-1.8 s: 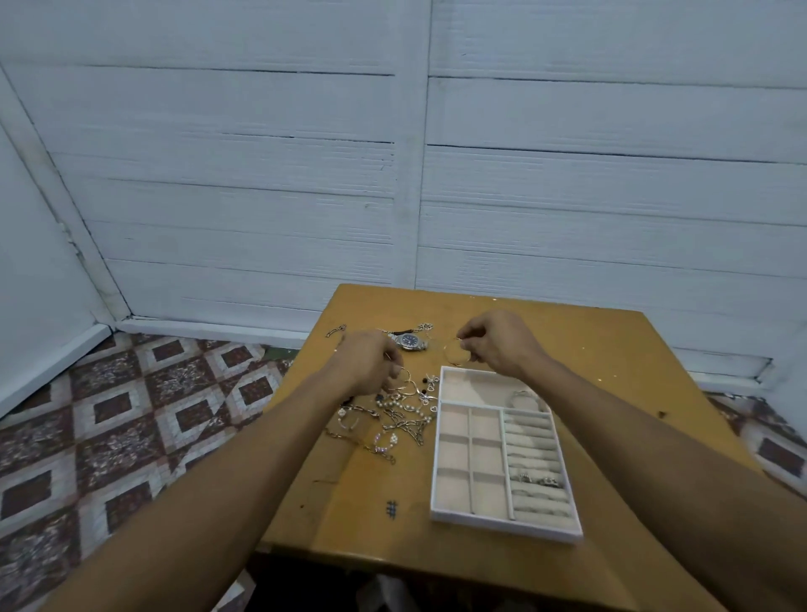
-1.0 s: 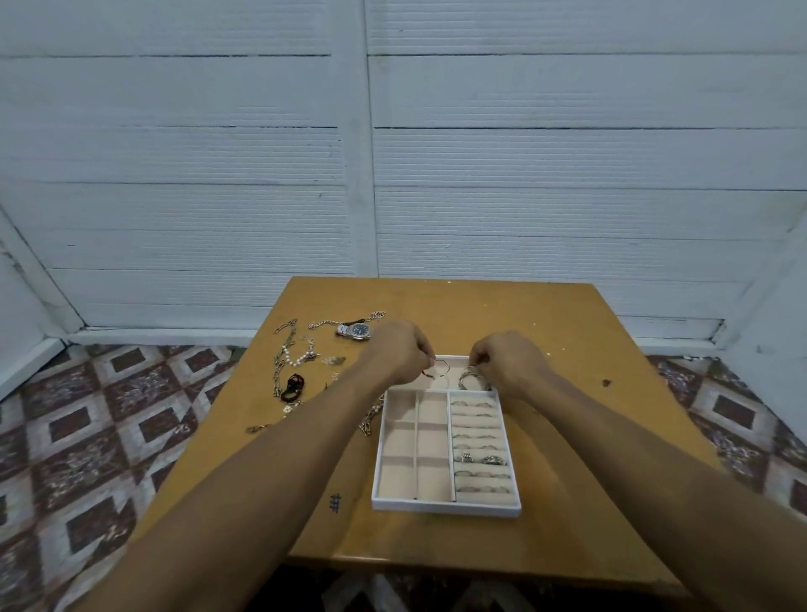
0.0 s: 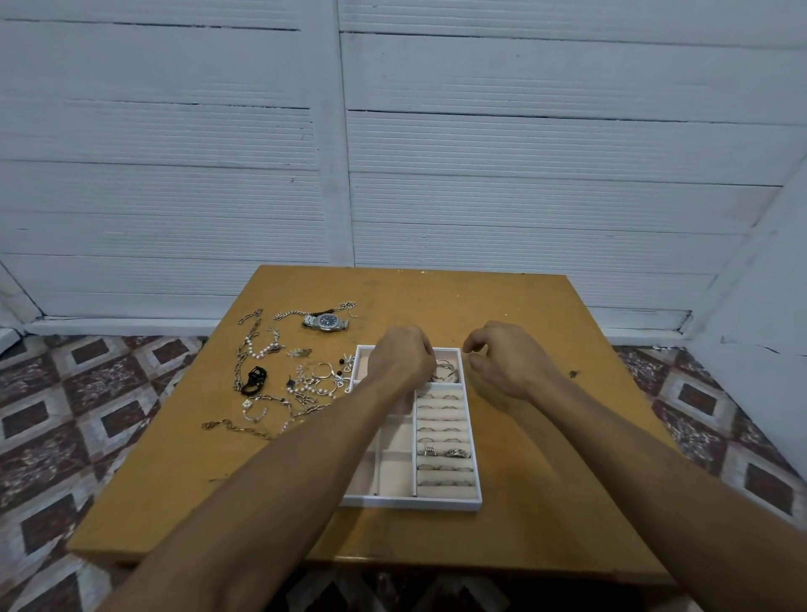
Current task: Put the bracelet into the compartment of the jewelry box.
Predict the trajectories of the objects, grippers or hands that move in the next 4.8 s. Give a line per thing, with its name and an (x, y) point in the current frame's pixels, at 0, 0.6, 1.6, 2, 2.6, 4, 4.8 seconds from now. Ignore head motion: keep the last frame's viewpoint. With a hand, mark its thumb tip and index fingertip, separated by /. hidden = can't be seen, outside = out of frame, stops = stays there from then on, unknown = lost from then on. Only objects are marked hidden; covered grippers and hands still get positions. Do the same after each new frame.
thin metal bangle bracelet: hidden hidden (316, 372) (316, 372) (316, 372) (326, 374) (331, 335)
left hand: (426, 359)/(433, 362) (431, 359)/(431, 357) (293, 373)/(294, 372) (305, 383)/(302, 379) (313, 385)/(312, 376) (328, 391)/(316, 386) (329, 395)/(319, 386)
right hand: (470, 351)/(463, 347) (480, 356)/(471, 353) (350, 351)/(344, 347) (315, 363)/(319, 354) (325, 348)/(321, 354) (335, 358)/(331, 357) (340, 324)/(339, 333)

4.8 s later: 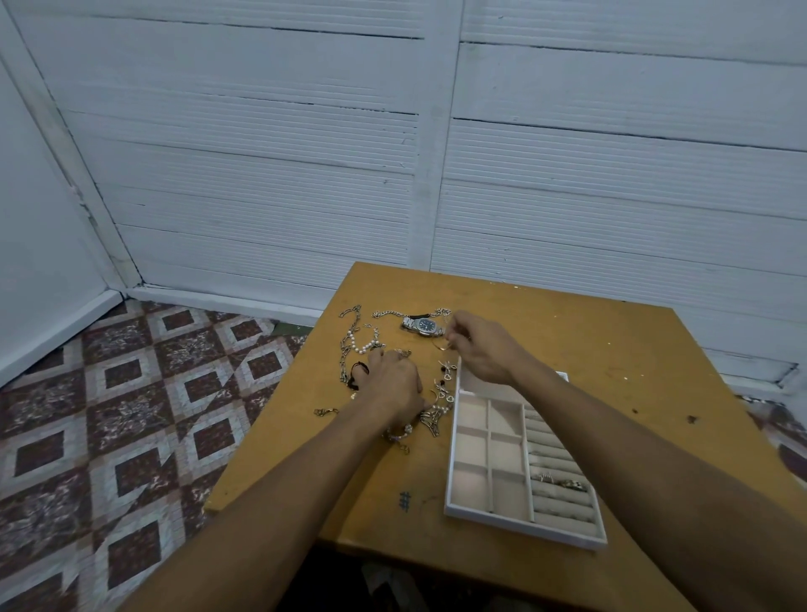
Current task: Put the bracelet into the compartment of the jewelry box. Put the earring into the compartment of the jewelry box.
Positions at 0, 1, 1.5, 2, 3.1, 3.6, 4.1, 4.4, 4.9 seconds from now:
thin metal bangle bracelet: (444, 342) (493, 374) (525, 373) (550, 396) (551, 396) hidden hidden hidden hidden
thin metal bangle bracelet: hidden (424, 390) (447, 376) (506, 382) (543, 390) (558, 398) (557, 396) (553, 398) (547, 400)
left hand: (433, 401)/(421, 390) (432, 379)/(423, 381) (442, 364)/(436, 371) (505, 373)/(498, 377) (533, 381)/(530, 384) (547, 388)/(546, 390) (537, 381)/(542, 382) (476, 373)/(477, 364) (356, 391)/(344, 386)
right hand: (451, 332)/(449, 341) (501, 360)/(497, 371) (533, 359)/(526, 368) (570, 374)/(558, 386) (570, 379)/(559, 382) (590, 383)/(579, 385) (580, 381)/(572, 378) (540, 387)/(531, 361) (412, 412)/(400, 397)

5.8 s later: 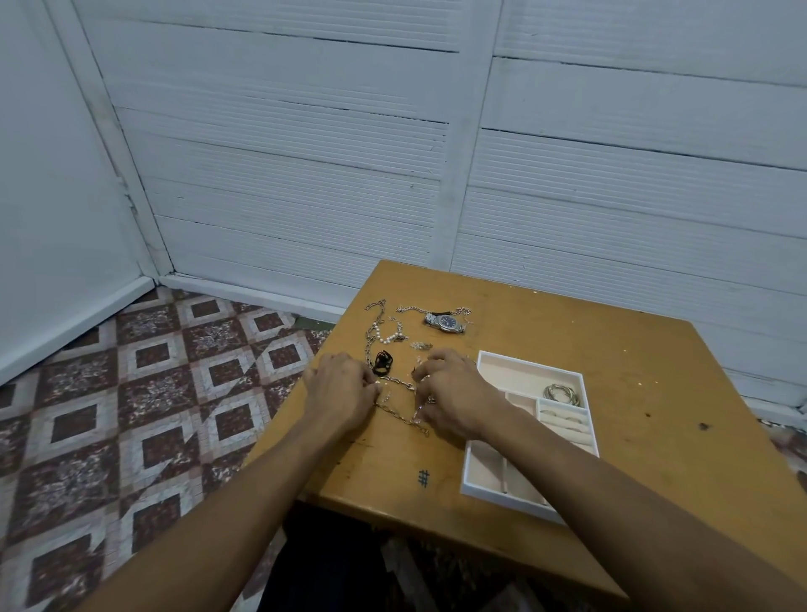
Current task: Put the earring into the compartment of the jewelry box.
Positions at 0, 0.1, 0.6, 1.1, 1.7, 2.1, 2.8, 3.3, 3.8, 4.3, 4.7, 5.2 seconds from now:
silver hoop earring with pearl: (416, 414) (418, 411) (454, 387) (519, 403) (519, 408) (514, 410) (522, 413) stops
silver hoop earring with pearl: (380, 395) (380, 395) (390, 382) (437, 384) (467, 406) (474, 405) (516, 410) (522, 413) stops
left hand: (383, 375)/(376, 376) (383, 373)/(376, 378) (388, 364)/(385, 366) (440, 376)/(438, 379) (465, 395)/(461, 398) (470, 393)/(467, 395) (516, 397)/(514, 401) (520, 395)/(516, 393) (512, 392)/(515, 391) (471, 408)/(467, 385) (387, 390)/(384, 372) (387, 394)/(385, 376)
right hand: (413, 408)/(410, 401) (412, 407)/(411, 399) (453, 386)/(452, 381) (521, 398)/(525, 394) (527, 402)/(525, 404) (537, 409)/(524, 413) (574, 400)/(565, 405) (578, 407)/(568, 410) (579, 408)/(569, 409) (505, 383)/(497, 371) (393, 363)/(394, 348) (388, 363)/(386, 362)

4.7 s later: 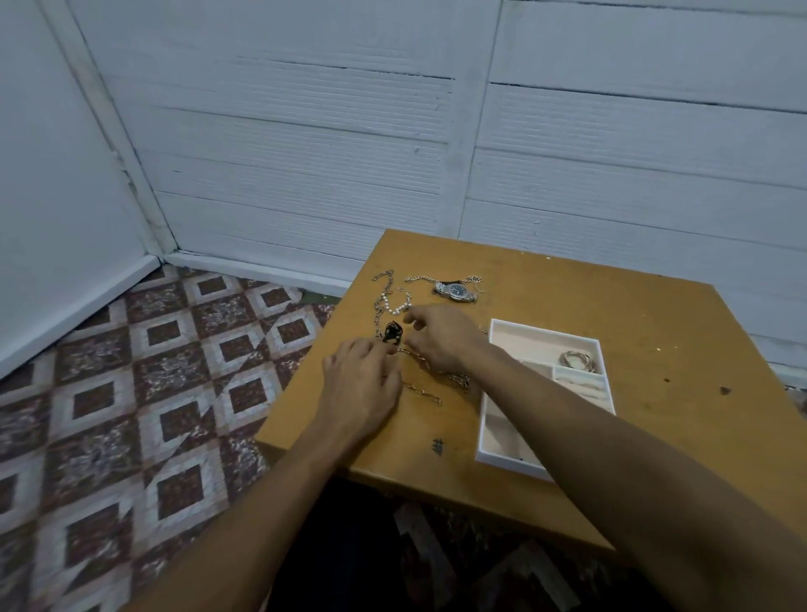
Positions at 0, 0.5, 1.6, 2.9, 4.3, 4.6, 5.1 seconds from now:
black hoop earrings: (392, 333) (400, 329) (496, 364) (502, 373) stops
heart dangle earring with black stone: (479, 347) (479, 347) (479, 347) (476, 346) (482, 334) (491, 341) (495, 368)
left hand: (398, 361)/(394, 343) (398, 364)/(396, 346) (491, 393)/(490, 366) (469, 368)/(469, 357) (449, 318)/(461, 314) (465, 312)/(491, 323) (480, 342)/(501, 364)
right hand: (404, 333)/(404, 318) (399, 334)/(396, 333) (506, 366)/(492, 367) (482, 338)/(474, 333) (487, 316)/(487, 322) (503, 319)/(499, 324) (513, 346)/(506, 352)

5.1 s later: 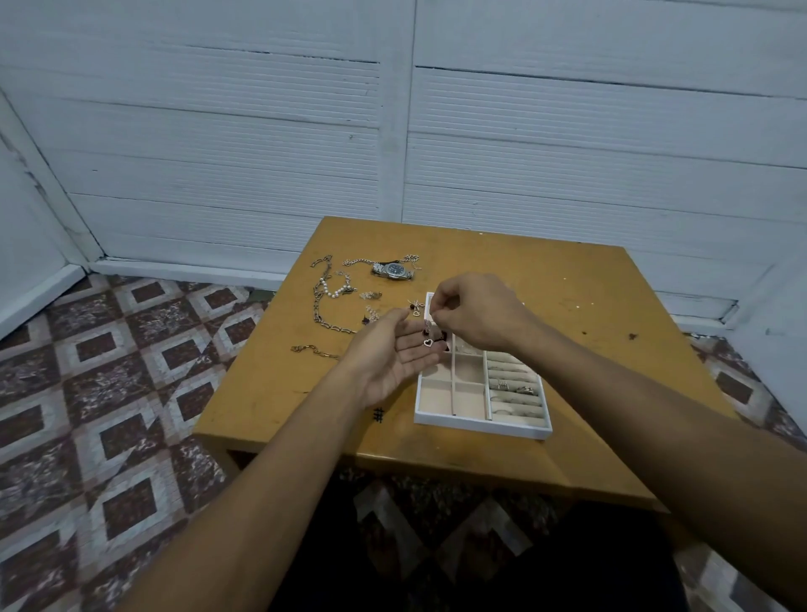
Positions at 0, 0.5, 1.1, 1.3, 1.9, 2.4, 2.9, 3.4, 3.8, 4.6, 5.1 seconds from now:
heart dangle earring with black stone: (427, 336) (427, 351) (439, 372) stops
heart dangle earring with black stone: (415, 308) (415, 308) (415, 308) (415, 308) (415, 308) (413, 304) (406, 308) (417, 286) (431, 284) (442, 320) (434, 342)
left hand: (410, 311)/(432, 331) (412, 320)/(433, 345) (432, 320)/(443, 342) (427, 316)/(437, 337) (395, 328)/(396, 319) (393, 318)/(393, 304) (396, 317)/(396, 300) (396, 299)/(397, 287) (397, 275)/(413, 281) (416, 295)/(444, 323) (415, 308)/(434, 332)
right hand: (440, 312)/(433, 318) (438, 345)/(434, 349) (444, 359)/(440, 363) (442, 358)/(441, 355) (422, 333)/(422, 330) (413, 304)/(420, 296) (413, 298)/(419, 303) (421, 280)/(424, 283) (435, 271)/(436, 268) (446, 297)/(444, 294) (440, 332)/(438, 330)

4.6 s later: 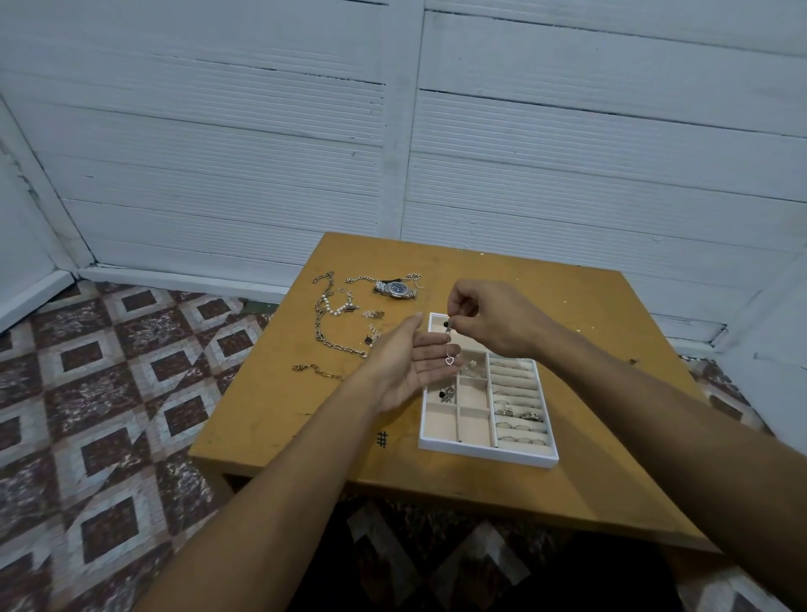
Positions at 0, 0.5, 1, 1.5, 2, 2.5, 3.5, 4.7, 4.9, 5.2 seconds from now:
heart dangle earring with black stone: (448, 343) (439, 365) (440, 385) (441, 389) stops
small silver dangle earring: (373, 334) (373, 334) (373, 334) (373, 334) (373, 334) (374, 333) (376, 332) (386, 312) (382, 307) (390, 309)
left hand: (422, 317)/(449, 346) (422, 330)/(439, 355) (438, 356)/(442, 374) (438, 363)/(441, 370) (454, 362)/(462, 366) (388, 346)/(398, 342) (359, 338)/(364, 335) (352, 286)/(378, 293) (360, 284)/(385, 292) (372, 285)/(401, 293)
right hand: (453, 320)/(451, 317) (447, 356)/(445, 354) (452, 388)/(449, 387) (458, 395)/(453, 397) (463, 395)/(458, 398) (431, 370)/(428, 368) (388, 327)/(386, 332) (389, 294)/(383, 293) (386, 288)/(381, 287) (392, 284)/(387, 283)

